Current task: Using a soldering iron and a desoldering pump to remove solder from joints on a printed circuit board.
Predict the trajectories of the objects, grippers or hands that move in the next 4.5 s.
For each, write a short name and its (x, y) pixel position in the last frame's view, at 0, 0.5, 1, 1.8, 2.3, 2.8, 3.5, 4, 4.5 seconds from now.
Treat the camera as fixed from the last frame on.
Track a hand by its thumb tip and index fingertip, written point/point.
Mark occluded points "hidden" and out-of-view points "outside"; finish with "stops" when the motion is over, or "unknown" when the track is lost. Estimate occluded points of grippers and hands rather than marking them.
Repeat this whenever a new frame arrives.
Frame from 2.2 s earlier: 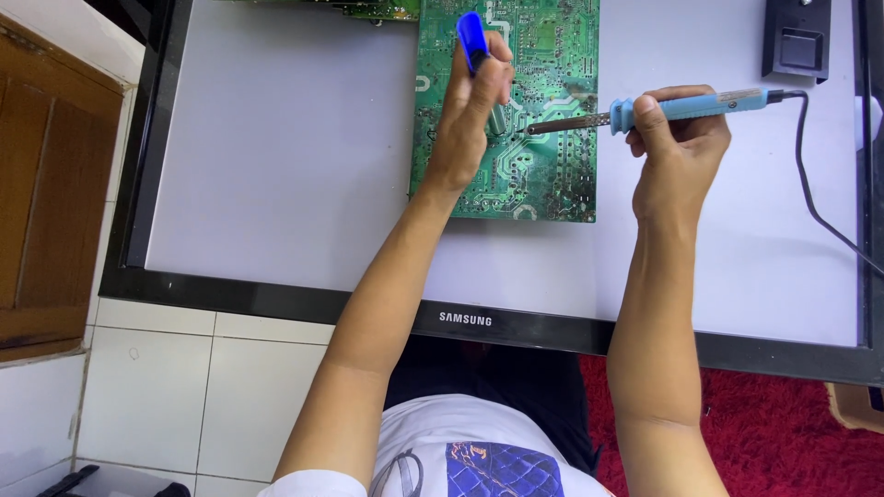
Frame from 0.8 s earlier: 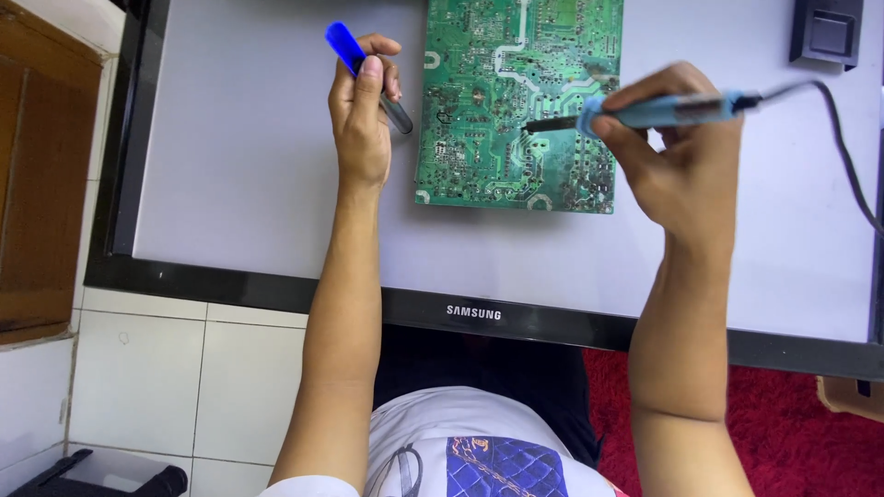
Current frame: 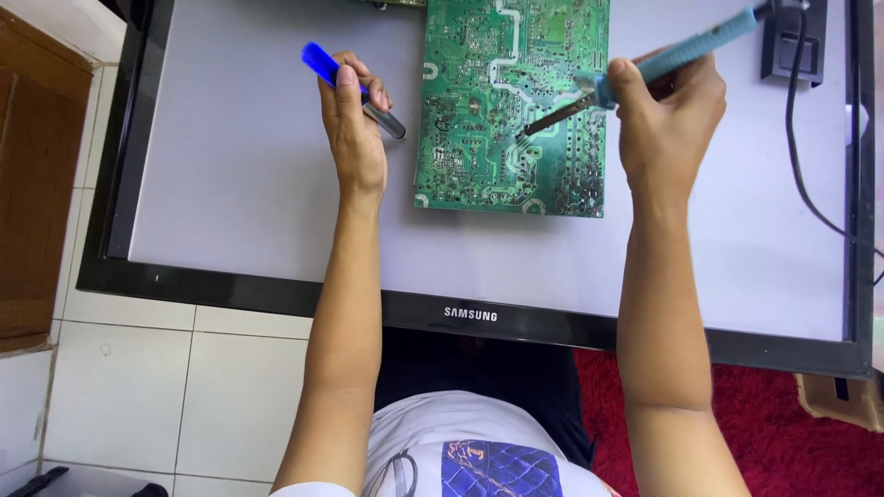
light blue soldering iron: (633, 77) (649, 110) (643, 150) (676, 148) (653, 136) (633, 133) (637, 137) (638, 138) (619, 114)
blue and silver desoldering pump: (356, 94) (412, 64) (489, 74) (511, 64) (339, 91) (361, 112) (369, 99) stops
left hand: (344, 72)/(364, 78) (411, 46)/(432, 51) (490, 52)/(513, 60) (546, 62)/(547, 58) (300, 77)/(347, 78) (326, 89)/(376, 121) (371, 87)/(391, 86) (362, 88)/(380, 94) (362, 88)/(379, 92)
right hand: (618, 61)/(635, 69) (626, 99)/(641, 103) (633, 138)/(641, 143) (675, 134)/(683, 139) (661, 121)/(662, 126) (640, 115)/(648, 127) (644, 120)/(652, 131) (651, 121)/(657, 132) (606, 102)/(622, 104)

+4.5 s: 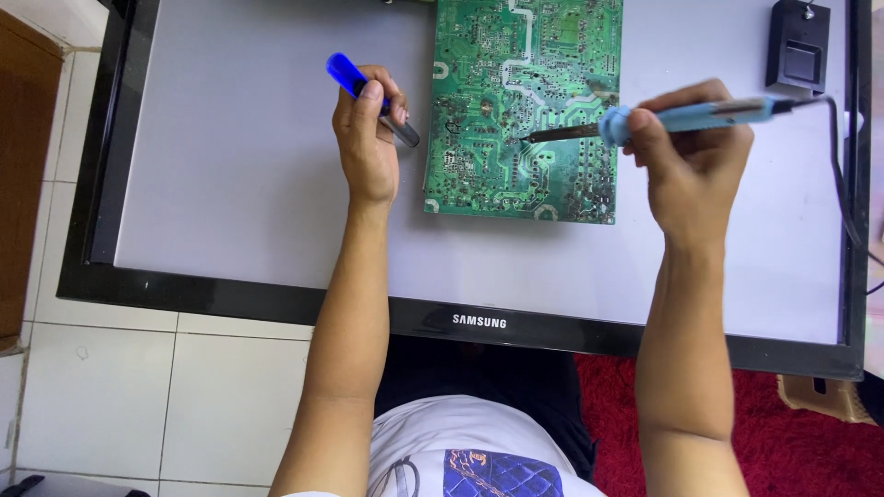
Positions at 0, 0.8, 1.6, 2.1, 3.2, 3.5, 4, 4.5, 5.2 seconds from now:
light blue soldering iron: (644, 123) (656, 119) (642, 124) (642, 134) (596, 114) (575, 140) (619, 89) (638, 134) (644, 142)
blue and silver desoldering pump: (374, 102) (371, 105) (369, 110) (369, 110) (341, 87) (409, 64) (452, 62) (488, 65) (493, 67)
left hand: (375, 89)/(392, 93) (367, 91)/(380, 97) (365, 95)/(378, 103) (365, 97)/(378, 104) (323, 69)/(342, 76) (403, 46)/(422, 54) (453, 42)/(467, 52) (491, 43)/(509, 54) (496, 46)/(513, 56)
right hand: (632, 110)/(646, 112) (666, 95)/(674, 109) (656, 85)/(669, 121) (664, 99)/(672, 131) (560, 94)/(608, 117) (518, 141)/(572, 153) (593, 52)/(627, 89) (637, 98)/(656, 137) (648, 104)/(658, 144)

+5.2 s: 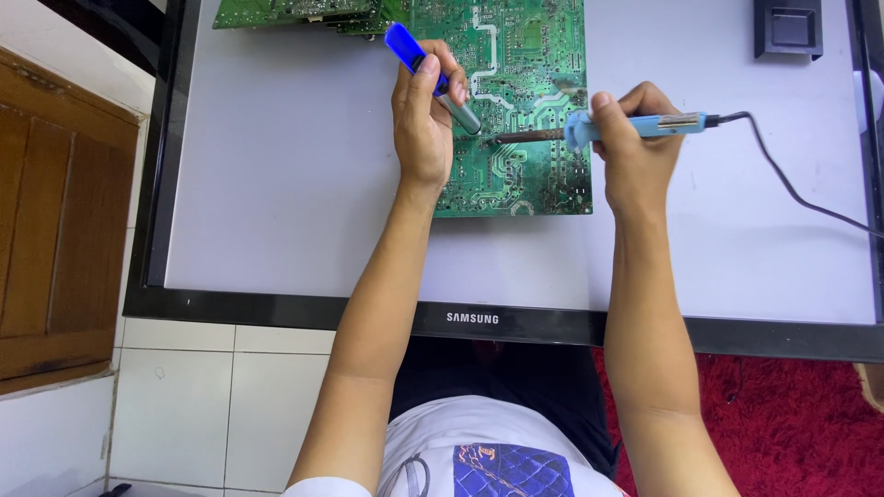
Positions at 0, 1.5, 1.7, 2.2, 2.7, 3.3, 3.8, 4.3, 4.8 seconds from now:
light blue soldering iron: (602, 128) (580, 132) (577, 132) (579, 136) (583, 139) (554, 116) (532, 104) (508, 125) (548, 97)
blue and silver desoldering pump: (435, 80) (361, 116) (362, 117) (364, 117) (363, 119) (362, 121) stops
left hand: (433, 62)/(452, 68) (364, 106)/(381, 101) (363, 106)/(381, 108) (365, 107)/(380, 118) (364, 110)/(379, 120) (363, 111)/(380, 120) (364, 111)/(381, 121) (362, 113)/(378, 123) (356, 115)/(371, 122)
right hand: (599, 93)/(617, 129) (582, 97)/(601, 128) (579, 96)/(599, 129) (581, 100)/(599, 135) (586, 101)/(604, 135) (533, 83)/(565, 119) (509, 76)/(539, 107) (473, 107)/(508, 128) (537, 63)/(568, 98)

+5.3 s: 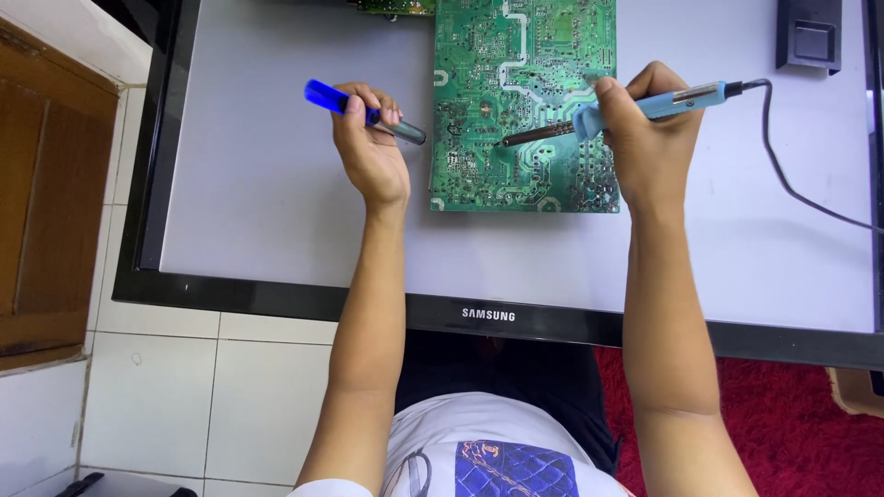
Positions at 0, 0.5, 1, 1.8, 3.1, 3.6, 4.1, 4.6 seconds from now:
light blue soldering iron: (613, 116) (611, 131) (618, 136) (617, 138) (619, 141) (616, 138) (599, 118) (556, 126)
blue and silver desoldering pump: (366, 113) (380, 117) (389, 122) (391, 108) (390, 108) stops
left hand: (356, 103)/(370, 109) (372, 96)/(386, 109) (354, 88)/(394, 127) (386, 89)/(409, 102) (387, 91)/(406, 105) (384, 92)/(403, 104) (382, 95)/(402, 109) (375, 96)/(394, 108)
right hand: (602, 79)/(634, 121) (616, 93)/(633, 133) (629, 97)/(642, 135) (628, 99)/(641, 135) (639, 105)/(645, 142) (636, 100)/(641, 134) (600, 75)/(617, 122) (537, 85)/(572, 126)

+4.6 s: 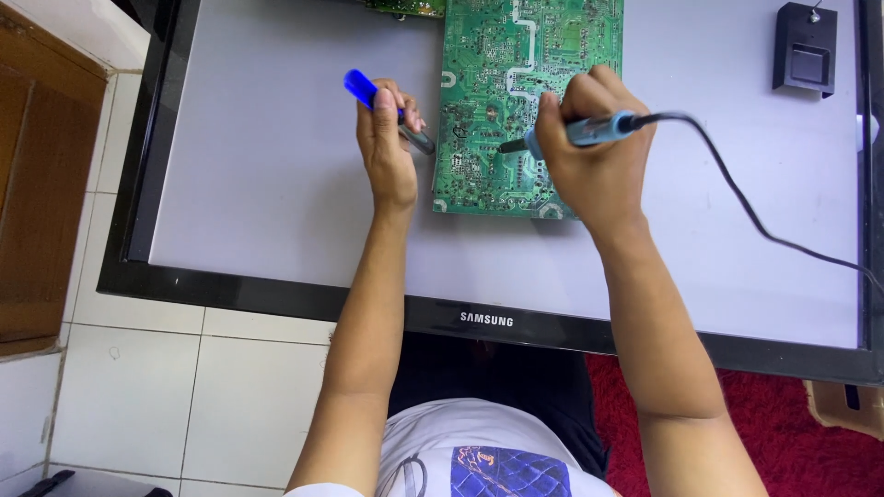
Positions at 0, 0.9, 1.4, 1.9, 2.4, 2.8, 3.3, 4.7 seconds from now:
light blue soldering iron: (564, 135) (619, 153) (618, 151) (620, 156) (624, 158) (623, 151) (619, 157) (623, 148)
blue and silver desoldering pump: (391, 112) (394, 135) (405, 144) (416, 143) (358, 130) (382, 115) (401, 107) (404, 130)
left hand: (383, 95)/(401, 109) (359, 120)/(384, 126) (355, 125)/(375, 130) (347, 118)/(385, 126) (258, 117)/(332, 122) (331, 78)/(388, 105) (394, 88)/(422, 101) (359, 95)/(384, 110)
right hand: (546, 94)/(580, 136) (615, 117)/(636, 159) (627, 116)/(637, 147) (631, 122)/(637, 153) (638, 122)/(639, 154) (649, 113)/(646, 145) (640, 119)/(643, 157) (639, 107)/(639, 143)

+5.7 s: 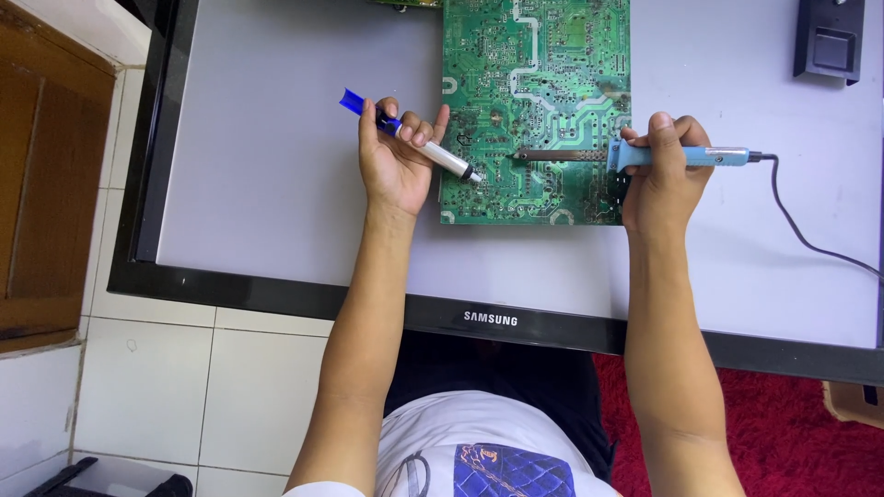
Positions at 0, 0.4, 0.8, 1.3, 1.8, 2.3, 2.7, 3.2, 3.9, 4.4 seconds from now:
light blue soldering iron: (635, 156) (598, 172) (634, 165) (631, 165) (630, 163) (615, 152) (587, 144) (562, 127) (603, 97) (576, 120)
blue and silver desoldering pump: (412, 135) (410, 136) (411, 140) (410, 141) (411, 141) (412, 141) (411, 142) (376, 129) (395, 106) (406, 111)
left hand: (367, 100)/(392, 116) (368, 99)/(393, 114) (373, 103)/(394, 122) (372, 104)/(392, 122) (371, 104)/(393, 123) (374, 103)/(396, 122) (373, 104)/(396, 123) (325, 101)/(357, 113) (356, 80)/(392, 95) (373, 86)/(408, 99)
right hand: (662, 114)/(658, 151) (601, 134)/(612, 174) (651, 127)/(654, 166) (646, 125)/(649, 165) (647, 122)/(652, 165) (612, 109)/(631, 156) (563, 109)/(600, 146) (533, 97)/(572, 127) (582, 55)/(610, 99) (554, 86)/(594, 123)

